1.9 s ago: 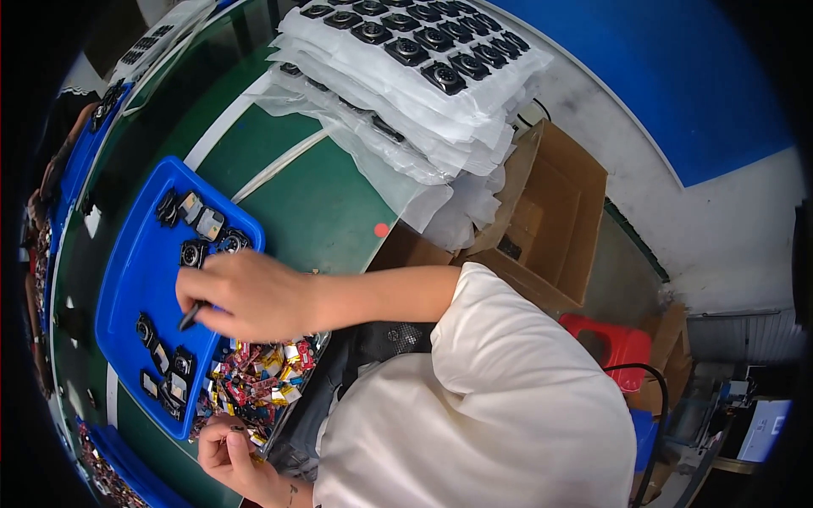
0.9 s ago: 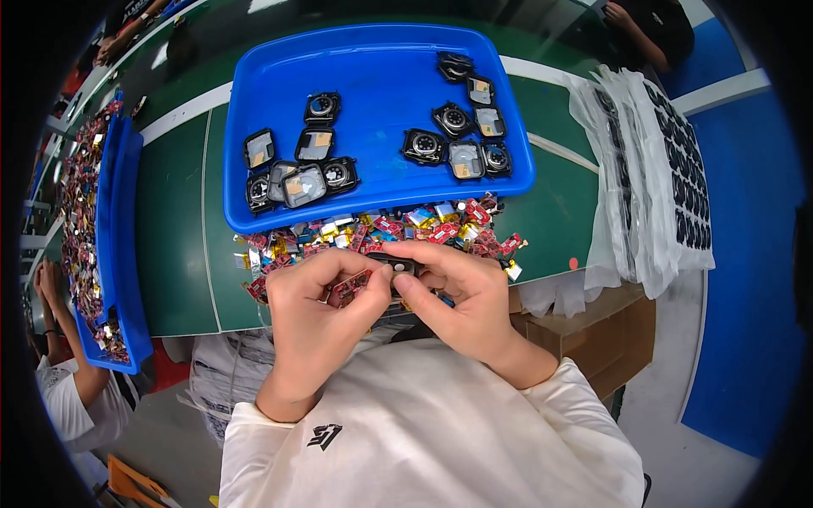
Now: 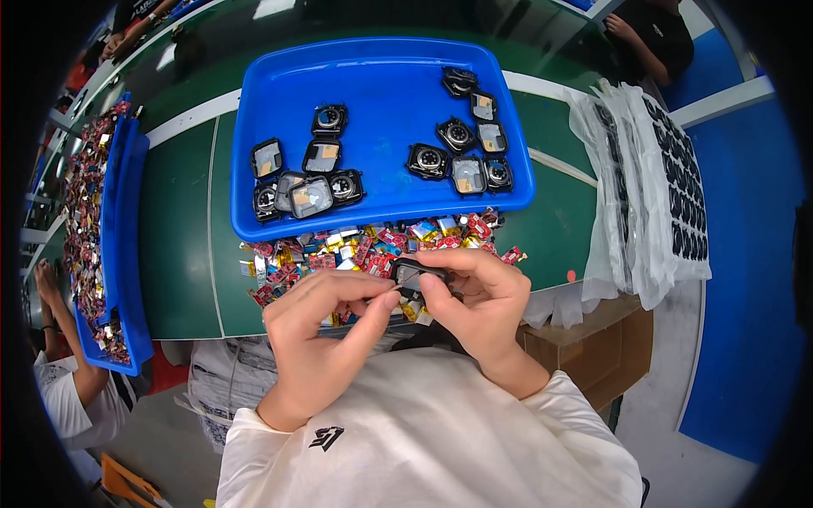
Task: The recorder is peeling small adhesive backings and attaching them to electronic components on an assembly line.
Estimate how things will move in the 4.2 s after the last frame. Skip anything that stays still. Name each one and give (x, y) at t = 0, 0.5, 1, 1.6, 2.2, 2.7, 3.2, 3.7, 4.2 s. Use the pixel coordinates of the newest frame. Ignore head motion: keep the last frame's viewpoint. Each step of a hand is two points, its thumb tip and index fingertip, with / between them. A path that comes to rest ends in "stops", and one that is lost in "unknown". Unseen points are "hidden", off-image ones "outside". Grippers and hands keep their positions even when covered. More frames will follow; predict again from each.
black watch case: (417, 276) (418, 283) (415, 286) (246, 62) (205, 87) stops
red circuit board with battery: (401, 293) (399, 290) (395, 291) (250, 58) (211, 82) stops
red circuit board with battery: hidden hidden hidden hidden (387, 260) (387, 278) (397, 288) (282, 282) (293, 290)
left hand: (387, 291)/(376, 280) (393, 298)/(389, 284) (385, 290)/(377, 282) (240, 65)/(232, 76) (378, 259)/(373, 250) (367, 268)/(363, 257) (369, 294)/(363, 289) (286, 286)/(275, 280) (296, 297)/(284, 287)
right hand: (422, 277)/(417, 251) (418, 282)/(420, 264) (410, 294)/(413, 268) (426, 282)/(428, 268) (411, 271)/(413, 251) (433, 260)/(410, 239) (415, 290)/(415, 280) (414, 368)/(401, 350) (394, 343)/(389, 336)

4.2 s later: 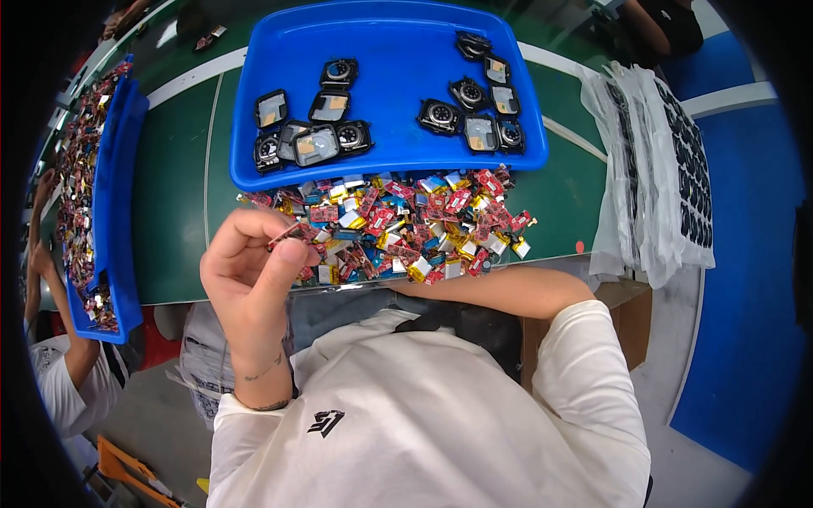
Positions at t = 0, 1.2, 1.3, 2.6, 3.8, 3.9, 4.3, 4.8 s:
black watch case: (440, 117) (440, 117) (440, 117) (444, 115) (397, 210) (389, 210) (414, 204) (414, 201)
red circuit board with battery: (292, 236) (353, 244) (353, 243) (388, 268) (345, 234) (343, 234) (391, 220) (392, 212)
left hand: (295, 243)/(283, 234) (373, 253)/(369, 230) (380, 257)/(377, 231) (408, 269)/(412, 258) (381, 226)/(384, 220) (384, 229)/(387, 220) (386, 232)/(381, 205) (385, 235)/(378, 221)
right hand: (394, 312)/(388, 304) (404, 239)/(392, 219) (404, 241)/(391, 221) (441, 137)/(439, 92) (408, 225)/(404, 194) (410, 226)/(406, 198) (422, 215)/(435, 187) (414, 222)/(440, 211)

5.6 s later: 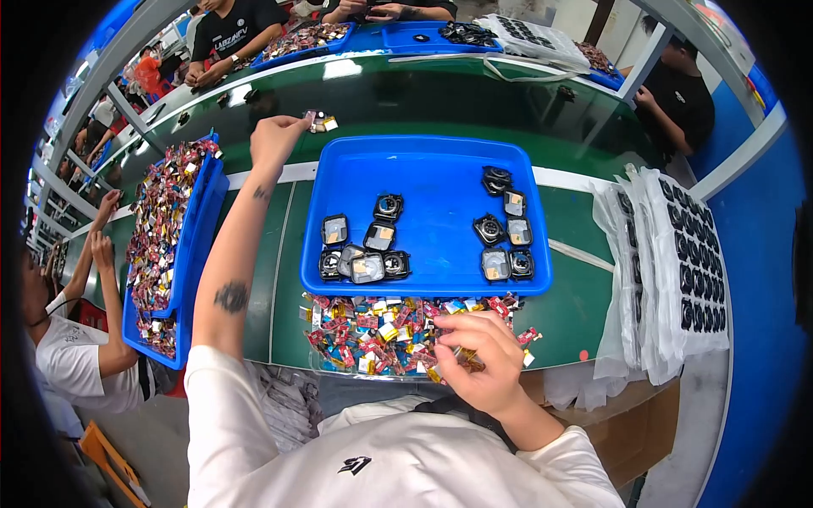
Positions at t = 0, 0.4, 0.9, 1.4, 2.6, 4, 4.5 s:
black watch case: (318, 123) (331, 133) (255, 158) stops
red circuit board with battery: (321, 123) (338, 131) (250, 157) stops
red circuit board with battery: hidden hidden hidden hidden (402, 334) (413, 372) (399, 371)
left hand: (308, 121)/(299, 126) (322, 129)/(313, 142) (310, 295)/(302, 284) (314, 323)/(310, 305) (396, 343)/(388, 334) (412, 365)/(408, 362) (417, 374)/(416, 370)
right hand: (440, 345)/(449, 337) (434, 351)/(439, 346) (450, 352)/(439, 351) (442, 351)/(429, 348) (416, 340)/(416, 334) (417, 392)/(427, 376) (433, 355)/(439, 357)

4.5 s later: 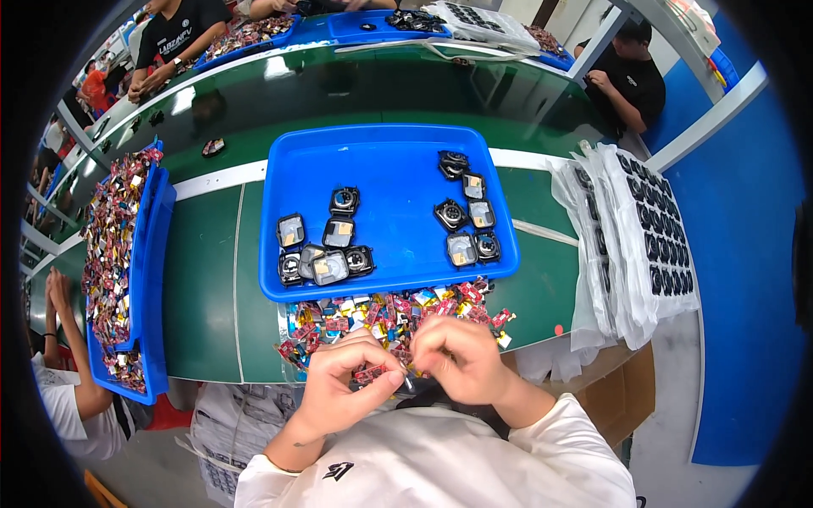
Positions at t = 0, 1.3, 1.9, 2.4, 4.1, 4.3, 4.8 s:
black watch case: (329, 267) hidden (389, 317) (384, 314) (402, 318) (404, 319) (406, 326)
black watch case: (310, 259) (387, 259) stops
red circuit board with battery: (379, 375) (373, 378) (349, 341) (351, 337) (385, 330) (393, 335) (387, 332)
left hand: (398, 374)/(395, 370) (400, 380)/(397, 369) (377, 324)/(372, 321) (378, 317)/(376, 319) (381, 339)/(373, 333) (379, 342)/(377, 338) (376, 338)/(369, 331)
right hand: (411, 352)/(418, 354) (397, 266)/(396, 246) (393, 324)/(387, 297) (391, 324)/(390, 299) (401, 325)/(416, 305) (402, 318)/(415, 298) (398, 333)/(416, 317)

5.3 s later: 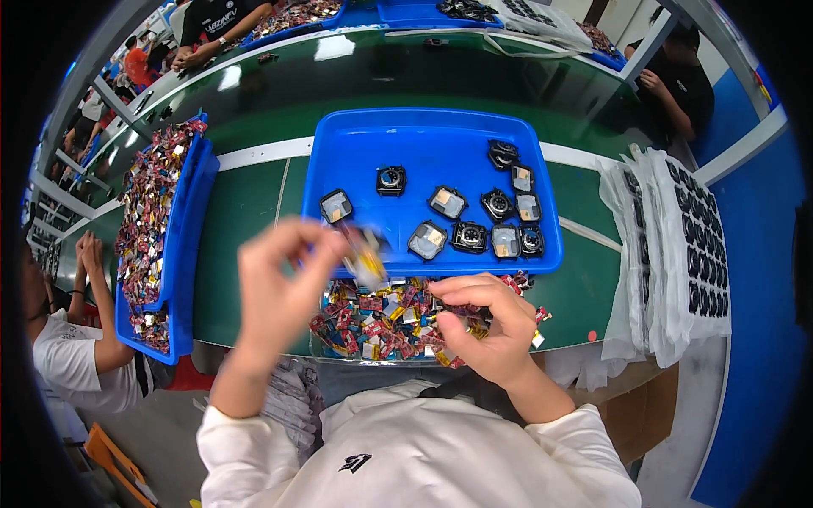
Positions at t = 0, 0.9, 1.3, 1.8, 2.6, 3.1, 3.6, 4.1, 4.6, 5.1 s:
black watch case: (365, 243) (306, 124) stops
black watch case: (469, 236) (469, 236) (469, 236) (469, 236) (469, 236) (469, 236) (469, 236) (469, 236) (464, 239) (433, 304)
red circuit board with battery: (360, 257) (306, 122) stops
red circuit board with battery: hidden hidden (363, 301) (403, 297) (417, 319) (412, 326) (422, 325) (392, 337) (391, 334) (382, 308)
left hand: (339, 240)/(337, 240) (319, 262)/(310, 251) (343, 308)/(350, 293) (394, 300)/(395, 278) (405, 330)/(411, 313) (411, 336)/(399, 316) (409, 335)/(408, 322) (416, 342)/(414, 335) (406, 334)/(402, 327) (412, 307)/(408, 302)
right hand: (441, 312)/(450, 300) (416, 332)/(421, 324) (420, 332)/(421, 324) (416, 315)/(417, 303) (431, 317)/(436, 317) (424, 327)/(427, 317) (436, 320)/(435, 310) (446, 317)/(444, 325) (468, 239)/(482, 220) (440, 311)/(427, 285)

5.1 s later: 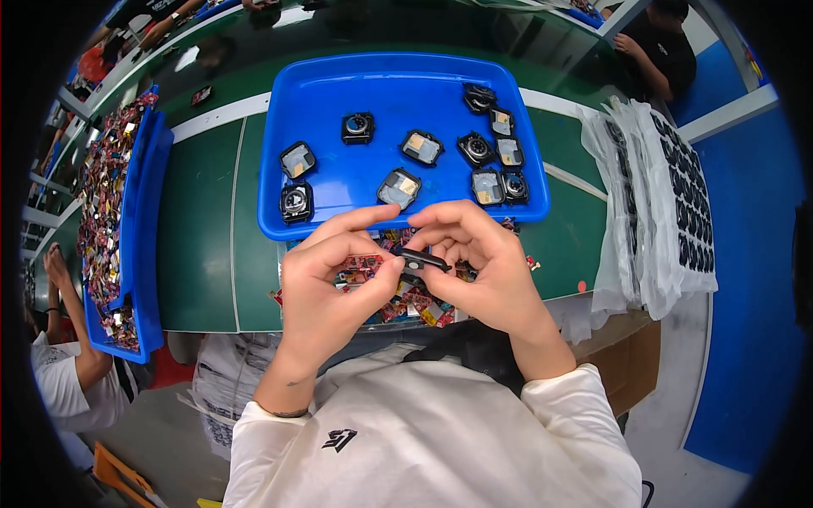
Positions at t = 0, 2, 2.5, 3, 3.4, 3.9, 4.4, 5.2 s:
black watch case: (419, 259) (434, 262) (428, 253) (342, 77) (302, 57) (269, 61) stops
red circuit board with battery: (363, 267) (412, 274) (408, 257) (340, 87) (306, 56) (269, 59) stops
red circuit board with battery: hidden hidden hidden hidden hidden hidden (359, 282) (377, 278)
left hand: (396, 264)/(391, 258) (393, 278)/(391, 268) (401, 263)/(390, 246) (315, 77)/(312, 86) (295, 55)/(284, 64) (254, 270)/(262, 260) (349, 280)/(345, 258) (365, 271)/(359, 260)
right hand: (426, 267)/(411, 239) (426, 256)/(416, 234) (422, 256)/(421, 237) (452, 231)/(447, 213) (432, 263)/(427, 249) (432, 260)/(422, 252) (376, 288)/(378, 256) (392, 288)/(395, 280)

